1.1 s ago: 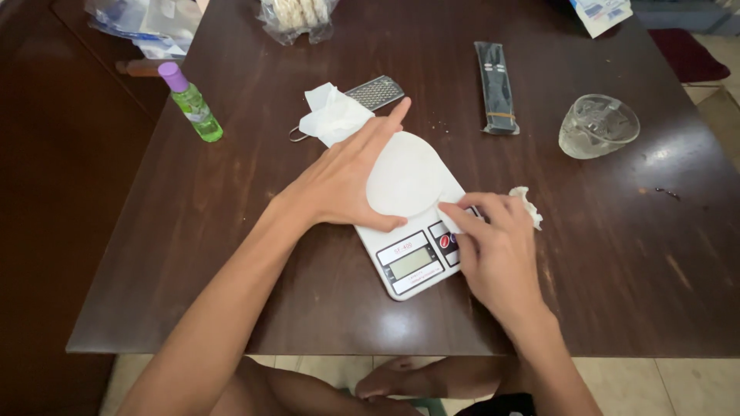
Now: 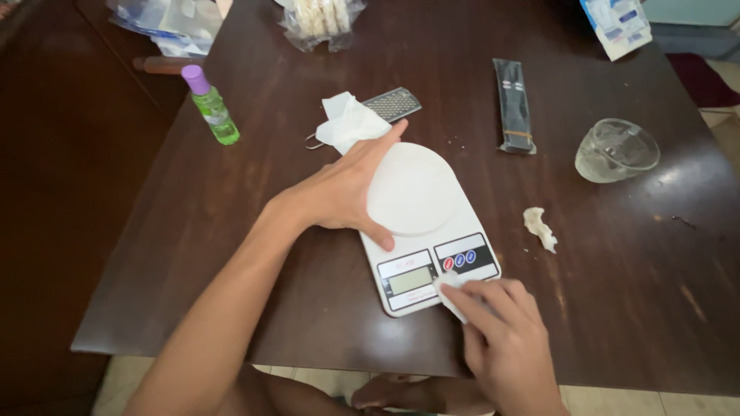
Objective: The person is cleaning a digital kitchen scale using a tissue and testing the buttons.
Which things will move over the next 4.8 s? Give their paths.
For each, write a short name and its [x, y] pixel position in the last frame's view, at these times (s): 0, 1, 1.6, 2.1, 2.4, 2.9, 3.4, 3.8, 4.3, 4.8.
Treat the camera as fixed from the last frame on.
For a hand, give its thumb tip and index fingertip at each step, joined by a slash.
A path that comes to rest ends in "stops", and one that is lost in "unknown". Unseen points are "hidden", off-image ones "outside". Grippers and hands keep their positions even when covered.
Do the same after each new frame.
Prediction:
white digital kitchen scale: [421, 229] [416, 233] [415, 230] [410, 231] [389, 239] [388, 240] [389, 238] stops
small folded white tissue: [449, 290] [476, 271] [378, 276] [411, 273] [424, 288] [448, 249] [432, 258] [418, 266] [413, 271] [413, 258]
left hand: [387, 252]/[399, 121] [381, 250]/[403, 130] [375, 250]/[399, 132] [372, 251]/[399, 133] [376, 254]/[398, 127] [377, 264]/[399, 135] stops
right hand: [471, 320]/[447, 285] [483, 293]/[472, 265] [396, 308]/[386, 274] [435, 294]/[423, 265] [437, 304]/[424, 275] [458, 261]/[440, 238] [449, 267]/[436, 240] [438, 281]/[423, 251] [439, 296]/[424, 264] [439, 284]/[419, 255]

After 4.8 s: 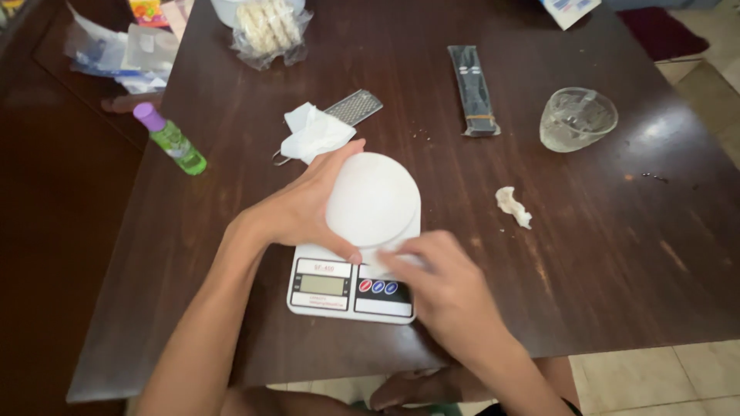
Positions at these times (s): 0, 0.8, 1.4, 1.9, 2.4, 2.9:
small folded white tissue: [383, 259] [408, 247] [406, 276] [404, 301] [406, 282] [440, 230]
right hand: [413, 279]/[387, 254] [422, 250]/[416, 240] [395, 303]/[381, 278] [430, 315]/[412, 301] [418, 290]/[411, 275] [422, 230]/[432, 212]

